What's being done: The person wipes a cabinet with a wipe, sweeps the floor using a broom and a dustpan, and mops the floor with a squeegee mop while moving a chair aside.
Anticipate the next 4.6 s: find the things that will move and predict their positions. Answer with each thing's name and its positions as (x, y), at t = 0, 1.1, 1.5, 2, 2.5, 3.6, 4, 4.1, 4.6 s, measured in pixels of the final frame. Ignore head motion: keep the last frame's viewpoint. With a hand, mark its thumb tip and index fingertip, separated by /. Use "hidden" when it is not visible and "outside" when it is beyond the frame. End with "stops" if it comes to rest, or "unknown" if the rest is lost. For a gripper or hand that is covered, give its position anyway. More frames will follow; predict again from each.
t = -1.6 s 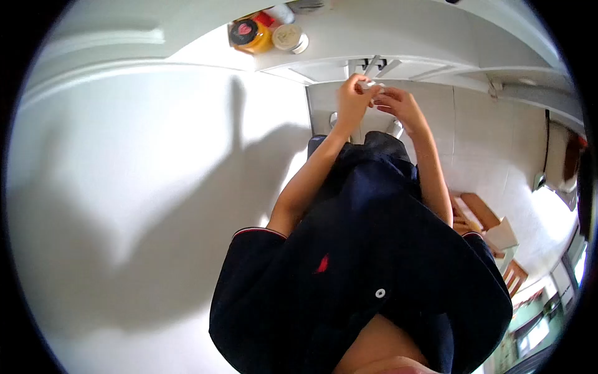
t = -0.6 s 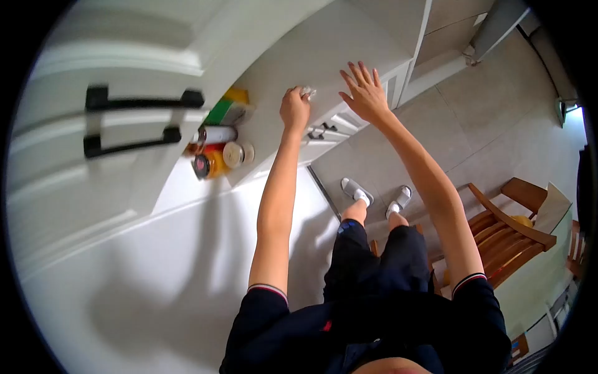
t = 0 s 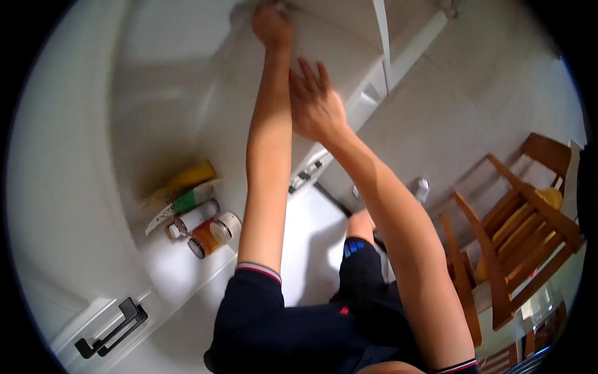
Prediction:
crumpled white wipe: (280, 8) (400, 84) hidden hidden hidden hidden hidden hidden (390, 88)
left hand: (272, 13)/(271, 7) (391, 83)/(397, 77) (381, 105)/(381, 106) (377, 118)/(375, 118) (346, 150)/(344, 149) (379, 72)/(375, 71) (382, 80)/(378, 77) (385, 83)/(382, 81) (389, 87)/(387, 85)
right hand: (285, 110)/(284, 80) (298, 111)/(286, 97) (409, 238)/(410, 230) (431, 204)/(429, 202) (421, 213)/(418, 210) (440, 111)/(437, 109) (438, 107)/(436, 105) (438, 108)/(436, 107) (429, 109)/(428, 107)

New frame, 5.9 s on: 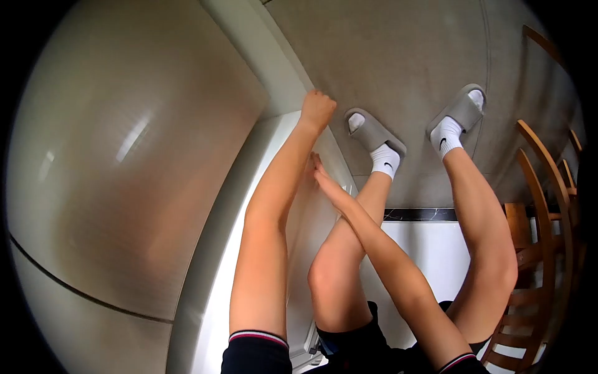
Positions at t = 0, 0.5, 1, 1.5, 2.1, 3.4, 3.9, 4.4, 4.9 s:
crumpled white wipe: hidden hidden outside (245, 50) (227, 35) hidden hidden outside (250, 11)
left hand: (321, 109)/(320, 109) (297, 52)/(299, 53) outside (256, 54)/(245, 52) (248, 20)/(227, 40) (255, 8)/(225, 28) outside/(216, 10) outside (271, 25)/(274, 23)
right hand: (308, 169)/(312, 153) (321, 142)/(320, 132) (309, 139)/(313, 128) unknown

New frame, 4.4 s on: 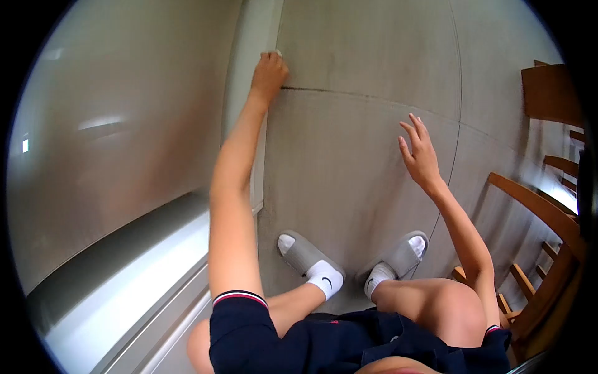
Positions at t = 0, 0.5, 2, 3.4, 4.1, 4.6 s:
crumpled white wipe: (278, 53) (262, 92) hidden hidden hidden hidden
left hand: (275, 68)/(276, 66) (271, 118)/(274, 117) unknown
right hand: (401, 141)/(404, 124) (390, 152)/(391, 134) unknown

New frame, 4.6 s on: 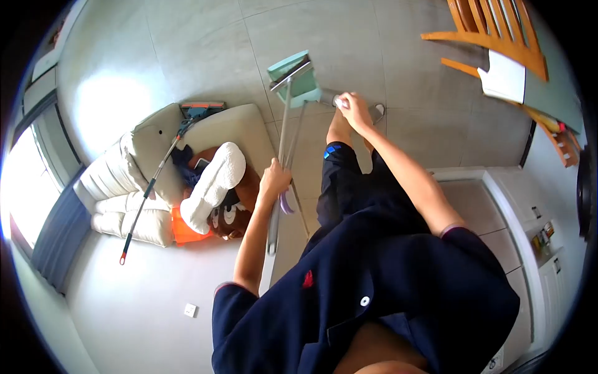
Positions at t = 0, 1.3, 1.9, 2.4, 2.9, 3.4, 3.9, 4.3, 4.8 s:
crumpled white wipe: (342, 102) hidden (408, 102) (405, 133) (402, 158) (408, 171) (414, 184) (470, 194) (505, 185)
broom with metal handle: (282, 145) (466, 139) (429, 106) (424, 182) (415, 144) (413, 189) (447, 176) (505, 169) (533, 195)
green long-handled dustpan: (295, 80) (390, 88) (386, 120) (380, 123) (379, 128) (381, 132) (401, 148) (448, 169) (485, 165)
left hand: (285, 171)/(279, 169) (403, 114)/(395, 108) (374, 101)/(367, 93) (370, 158)/(363, 152) (371, 117)/(362, 121) (360, 160)/(362, 158) (415, 136)/(405, 137) (466, 145)/(462, 139) (506, 165)/(506, 162)
right hand: (342, 105)/(344, 100) (427, 162)/(427, 156) (395, 179)/(399, 178) (399, 179)/(398, 181) (398, 191)/(398, 191) (404, 189)/(403, 189) (407, 231)/(399, 231) (453, 232)/(447, 234) (497, 216)/(492, 214)

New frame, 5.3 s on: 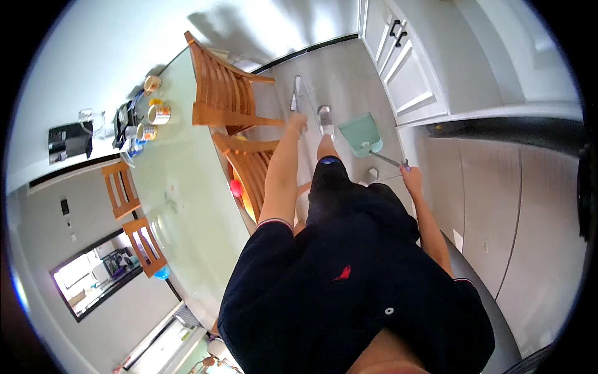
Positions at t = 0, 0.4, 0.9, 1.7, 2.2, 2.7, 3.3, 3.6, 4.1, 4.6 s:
crumpled white wipe: (365, 145) (362, 107) (361, 106) (379, 140) (368, 138) (373, 144) (391, 183) (387, 186) (387, 213) hidden
broom with metal handle: (297, 108) (282, 68) (324, 57) (340, 71) (345, 75) (340, 132) (358, 124) (353, 130) (346, 175) (351, 227)
green long-handled dustpan: (361, 135) (354, 90) (356, 86) (376, 126) (368, 133) (370, 133) (390, 172) (387, 176) (387, 206) (392, 244)
left hand: (305, 119)/(305, 125) (292, 77)/(295, 80) (332, 79)/(329, 76) (342, 88)/(336, 83) (353, 96)/(347, 90) (322, 165)/(322, 153) (354, 139)/(350, 138) (341, 144)/(336, 142) (328, 187)/(326, 183) (339, 246)/(337, 246)
right hand: (400, 165)/(406, 173) (386, 132)/(391, 142) (379, 133)/(381, 145) (409, 185)/(412, 194) (406, 176)/(409, 186) (406, 189)/(411, 194) (409, 219)/(411, 224) (404, 226)/(405, 231) (400, 251)/(403, 253) (391, 277)/(394, 278)

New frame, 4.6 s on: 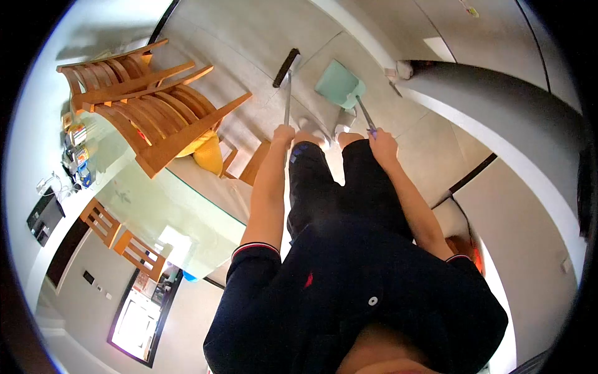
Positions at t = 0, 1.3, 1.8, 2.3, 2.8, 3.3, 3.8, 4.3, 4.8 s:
broom with metal handle: (288, 103) (339, 189) (317, 215) (313, 241) (285, 273) (261, 285) (209, 288) (179, 287) (138, 246)
green long-handled dustpan: (340, 85) (346, 178) (357, 228) (340, 240) (314, 277) (281, 300) (223, 290) (192, 271) (161, 257)
left hand: (287, 134)/(286, 135) (329, 203)/(325, 203) (315, 227)/(311, 230) (308, 250)/(303, 251) (278, 279)/(274, 282) (256, 289)/(255, 289) (213, 293)/(215, 293) (184, 289)/(186, 291) (144, 254)/(146, 256)
right hand: (370, 132)/(377, 134) (373, 207)/(380, 209) (367, 252)/(371, 251) (352, 252)/(355, 250) (315, 294)/(316, 293) (288, 312)/(290, 311) (242, 307)/(248, 307) (209, 288)/(214, 287) (174, 277)/(179, 277)

